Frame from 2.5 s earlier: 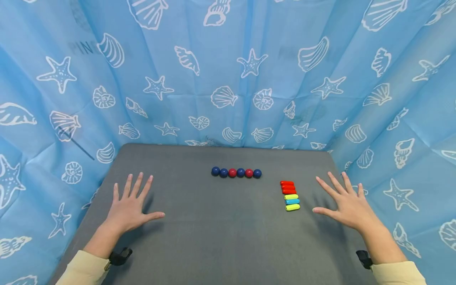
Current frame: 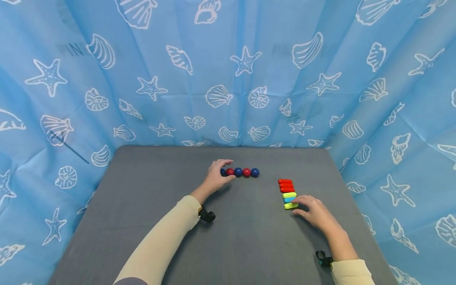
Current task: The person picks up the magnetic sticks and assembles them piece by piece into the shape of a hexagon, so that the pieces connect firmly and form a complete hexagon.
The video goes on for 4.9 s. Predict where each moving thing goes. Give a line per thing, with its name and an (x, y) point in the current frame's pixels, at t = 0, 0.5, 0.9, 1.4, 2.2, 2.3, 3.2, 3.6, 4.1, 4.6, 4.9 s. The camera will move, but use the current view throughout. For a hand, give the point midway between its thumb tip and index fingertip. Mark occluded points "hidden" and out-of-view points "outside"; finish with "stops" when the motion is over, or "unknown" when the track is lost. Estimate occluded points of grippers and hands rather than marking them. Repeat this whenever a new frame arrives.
dark blue magnetic ball: (255, 173) (255, 173) (257, 174) (256, 178) (220, 198) (216, 201) (215, 205) stops
yellow magnetic stick: (291, 206) (291, 206) (291, 206) (291, 205) (290, 209) (291, 210) (244, 203) (232, 205) (227, 206) (223, 204) (222, 204)
left hand: (238, 168) (262, 171) (262, 173) (261, 179) (226, 197) (223, 200) (221, 205) (221, 204) (221, 205) (229, 204) (227, 205)
right hand: (297, 208) (297, 209) (297, 209) (296, 209) (295, 212) (294, 212) (247, 205) (235, 206) (230, 206) (228, 205) (243, 185)

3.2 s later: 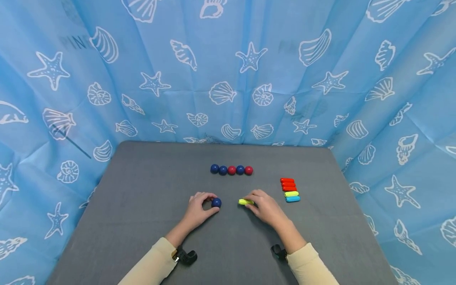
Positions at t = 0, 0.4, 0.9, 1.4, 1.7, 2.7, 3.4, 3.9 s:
yellow magnetic stick: (246, 202) (234, 203) (229, 204) (225, 203) stops
red magnetic ball: (249, 170) (249, 170) (249, 170) (249, 170) (249, 170) (251, 170) (246, 188) (236, 198)
right hand: (250, 204) (237, 204) (232, 205) (230, 203) (246, 183) (254, 170) (250, 189) (240, 199)

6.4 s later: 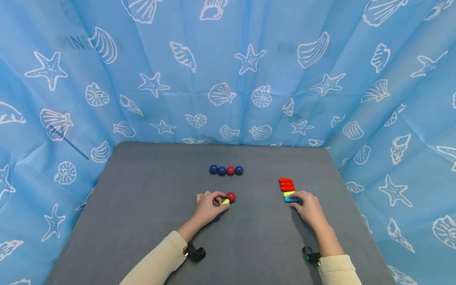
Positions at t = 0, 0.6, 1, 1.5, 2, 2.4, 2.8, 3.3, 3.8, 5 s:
yellow magnetic stick: (225, 203) (225, 203) (225, 203) (224, 203) (225, 203) (226, 204) (221, 214) (217, 215) stops
red magnetic ball: (231, 197) (231, 197) (231, 197) (231, 197) (230, 197) (230, 198) (227, 199) (220, 197) stops
light blue magnetic stick: (291, 199) (289, 205) (274, 197) (252, 197) (243, 198) (242, 197) (239, 199) (230, 194) stops
right hand: (295, 201) (292, 206) (275, 200) (254, 199) (245, 199) (243, 198) (240, 198) (250, 193) (281, 195) (273, 180)

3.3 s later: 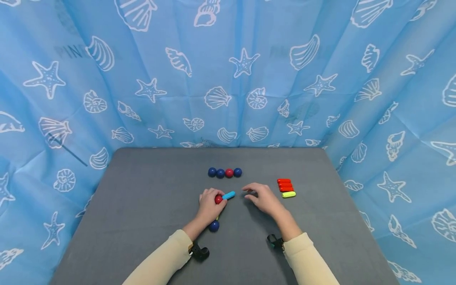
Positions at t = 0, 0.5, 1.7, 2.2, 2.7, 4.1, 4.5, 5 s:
dark blue magnetic ball: (214, 226) (214, 227) (214, 228) (215, 228) (214, 227) (227, 235) (230, 240) (230, 240)
yellow magnetic stick: (217, 218) (217, 219) (217, 219) (217, 220) (217, 220) (224, 223) (224, 227) (224, 227)
red magnetic ball: (219, 199) (218, 200) (219, 201) (219, 201) (218, 201) (220, 206) (220, 217) (220, 217)
dark blue magnetic ball: (237, 172) (237, 172) (237, 172) (237, 172) (238, 172) (235, 194) (231, 197) (231, 197)
right hand: (248, 194) (279, 195) (271, 181) (251, 173) (240, 172) (240, 194) (244, 194) (265, 194)

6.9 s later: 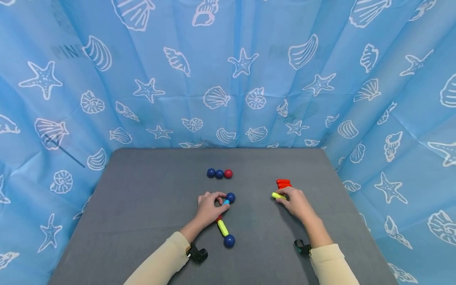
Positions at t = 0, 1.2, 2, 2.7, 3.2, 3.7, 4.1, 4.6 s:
red magnetic ball: (219, 218) (219, 218) (219, 218) (215, 221) (213, 224) (211, 226) stops
light blue magnetic stick: (226, 203) (226, 203) (225, 203) (221, 212) (217, 216) (215, 217) stops
dark blue magnetic ball: (230, 198) (231, 198) (230, 197) (225, 198) (220, 199) (218, 199) stops
yellow magnetic stick: (279, 196) (256, 193) (242, 196) (236, 197) (233, 197) (229, 197) stops
right hand: (281, 198) (258, 195) (244, 197) (238, 198) (235, 198) (240, 188) (241, 183) (240, 179)

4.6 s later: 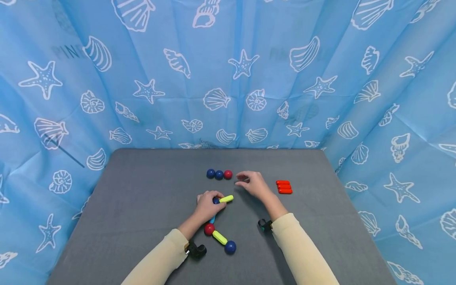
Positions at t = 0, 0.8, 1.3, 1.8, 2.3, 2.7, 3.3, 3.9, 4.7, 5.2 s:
dark blue magnetic ball: (230, 247) (230, 247) (230, 248) (230, 248) (231, 248) (230, 247) (230, 248) (233, 243) (238, 242) (238, 243)
yellow magnetic stick: (227, 199) (224, 198) (225, 198) (225, 199) (225, 199) (225, 199) (225, 199) (218, 198) stops
red magnetic ball: (228, 174) (228, 174) (229, 175) (232, 177) (235, 186) (237, 193) (236, 195) (227, 192) (221, 193) (221, 193)
right hand: (240, 180) (233, 172) (231, 174) (235, 176) (239, 185) (241, 192) (239, 195) (241, 194) (254, 191) (271, 191)

